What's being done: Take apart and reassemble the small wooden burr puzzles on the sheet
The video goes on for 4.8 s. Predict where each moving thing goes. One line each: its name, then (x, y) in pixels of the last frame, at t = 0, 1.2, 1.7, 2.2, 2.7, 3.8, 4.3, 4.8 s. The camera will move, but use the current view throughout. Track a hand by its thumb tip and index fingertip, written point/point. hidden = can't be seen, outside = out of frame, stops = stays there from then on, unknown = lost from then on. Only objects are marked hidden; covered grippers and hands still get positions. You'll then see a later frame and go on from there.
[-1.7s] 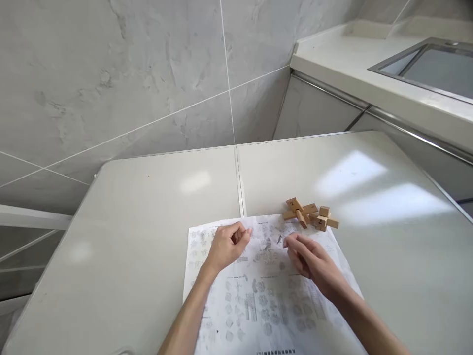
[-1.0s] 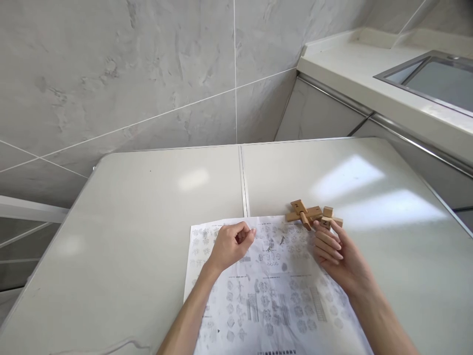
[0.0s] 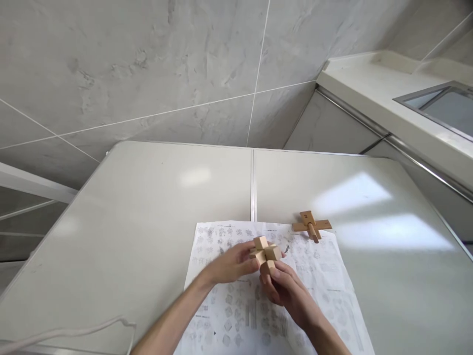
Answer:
light wooden burr puzzle: (265, 252) (248, 243) (248, 243) (247, 240) (238, 228) (243, 232) (247, 240) (249, 244)
left hand: (264, 264)/(282, 257) (260, 264)/(253, 230) (259, 266)/(256, 228) (258, 262)/(253, 225) (245, 241)/(241, 215) (251, 249)/(246, 218) (255, 265)/(252, 224) (255, 279)/(256, 231)
right hand: (269, 266)/(272, 288) (254, 253)/(261, 256) (254, 254)/(258, 255) (259, 245)/(254, 242) (259, 242)/(257, 239) (254, 245)/(253, 232) (255, 249)/(250, 240) (254, 254)/(250, 249)

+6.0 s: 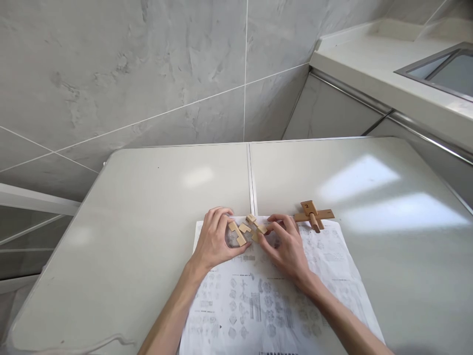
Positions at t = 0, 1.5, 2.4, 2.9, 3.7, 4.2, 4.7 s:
light wooden burr puzzle: (239, 234) (243, 237) (239, 235) (223, 231) (221, 227) stops
brown wooden cross puzzle: (313, 216) (313, 216) (313, 216) (313, 216) (314, 212) (300, 223) (275, 250)
left hand: (248, 243)/(237, 225) (250, 245)/(250, 222) (246, 240)/(244, 218) (229, 231)/(232, 218) (231, 229)/(233, 214) (274, 237)/(272, 217) (282, 297)/(287, 230)
right hand: (262, 232)/(267, 237) (256, 239)/(256, 241) (259, 237)/(256, 243) (261, 235)/(260, 242) (320, 210)/(301, 223) (301, 240)/(316, 268) (291, 277)/(313, 298)

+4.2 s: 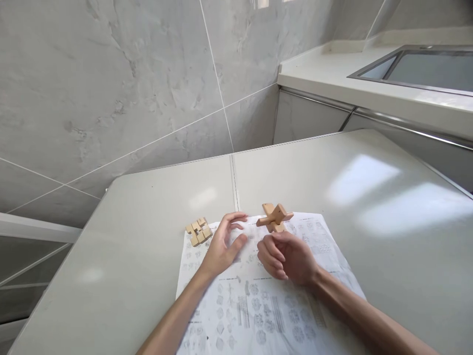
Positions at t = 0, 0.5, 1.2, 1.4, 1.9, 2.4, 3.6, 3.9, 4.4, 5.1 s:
brown wooden cross puzzle: (274, 218) (253, 248) (253, 244) (255, 237) (266, 228) (262, 235) (256, 244) stops
brown slotted wooden slat: hidden hidden hidden hidden (263, 225) (259, 231) (253, 242) (252, 247) (247, 245) (240, 240)
left hand: (245, 233)/(247, 216) (250, 288)/(261, 225) (249, 262)/(257, 237) (245, 246)/(244, 247) (233, 222)/(238, 219) (245, 228)/(248, 226) (230, 236)/(239, 218) (250, 296)/(252, 219) (248, 286)/(248, 218) (239, 276)/(241, 216)
right hand: (270, 233)/(286, 259) (264, 271)/(288, 291) (265, 263)/(291, 283) (263, 257)/(286, 277) (267, 245)/(288, 265) (267, 259)/(286, 277) (268, 270)/(290, 283) (271, 272)/(293, 281) (269, 271)/(294, 281) (269, 266)/(296, 277)

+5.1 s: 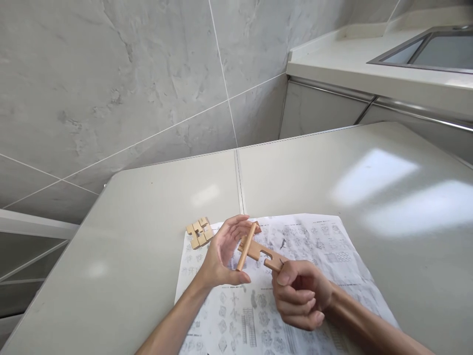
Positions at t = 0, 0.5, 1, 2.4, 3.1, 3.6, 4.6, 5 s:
brown wooden cross puzzle: (262, 253) (264, 255) (263, 255) (265, 251) (265, 246) (256, 262) (256, 243) (268, 232)
brown slotted wooden slat: (247, 247) (243, 245) (242, 244) (215, 226) (230, 227) (249, 237) hidden hidden
left hand: (246, 291)/(247, 218) (246, 285)/(247, 221) (245, 282)/(246, 220) (219, 250)/(220, 209) (223, 219)/(240, 209) (239, 227)/(254, 229) (250, 244)/(260, 232) (235, 230)/(244, 225)
right hand: (282, 278)/(314, 294) (283, 278)/(313, 293) (283, 279)/(311, 293) (285, 278)/(313, 293) (278, 275)/(307, 290) (272, 296)/(301, 305) (263, 238)/(259, 236) (278, 226)/(273, 231)

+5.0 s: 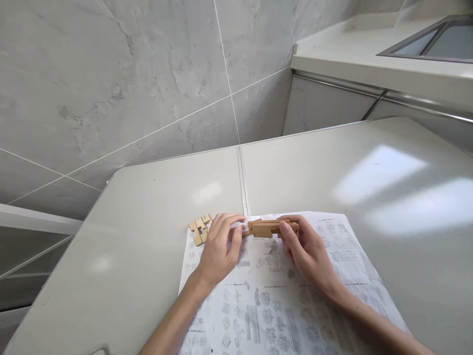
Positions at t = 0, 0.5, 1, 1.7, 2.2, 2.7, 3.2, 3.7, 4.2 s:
brown wooden cross puzzle: (272, 229) (274, 227) (266, 237) (260, 239) (254, 230) (234, 221) (229, 223) (230, 223) (227, 226)
left hand: (238, 227)/(247, 222) (250, 232)/(240, 231) (242, 225)/(247, 229) (262, 244)/(264, 234) (254, 238)/(254, 227) (235, 225)/(232, 228) (229, 225)/(224, 229) (236, 224)/(225, 208) (274, 273)/(272, 286)
right hand: (282, 223)/(276, 228) (283, 220)/(277, 225) (279, 229)/(270, 234) (268, 244)/(269, 234) (269, 238)/(274, 228) (272, 240)/(270, 233) (271, 242)/(267, 235) (271, 242)/(268, 236) (270, 242)/(267, 241)

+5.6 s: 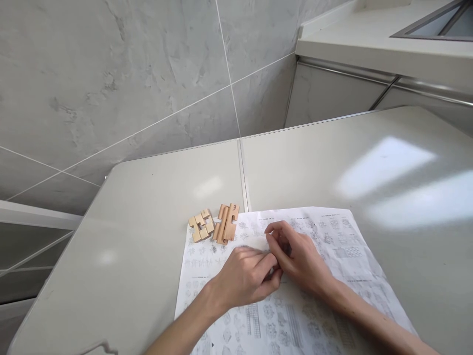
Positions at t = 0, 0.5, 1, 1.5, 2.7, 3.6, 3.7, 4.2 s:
light wooden burr puzzle: (202, 225) (202, 225) (202, 225) (202, 225) (268, 239) (307, 236) (308, 236) (298, 230)
left hand: (272, 267)/(270, 281) (267, 264)/(270, 280) (225, 235)/(227, 246) (207, 235)/(203, 210) (276, 255)/(277, 218) (309, 261)/(293, 209) (308, 257)/(288, 210) (297, 251)/(277, 213)
right hand: (271, 237)/(268, 239) (270, 237)/(268, 237) (271, 238)/(267, 239) (270, 239)/(267, 239) (269, 236)/(267, 246) (297, 230)/(284, 252) (300, 228)/(289, 252) (304, 211)/(284, 213)

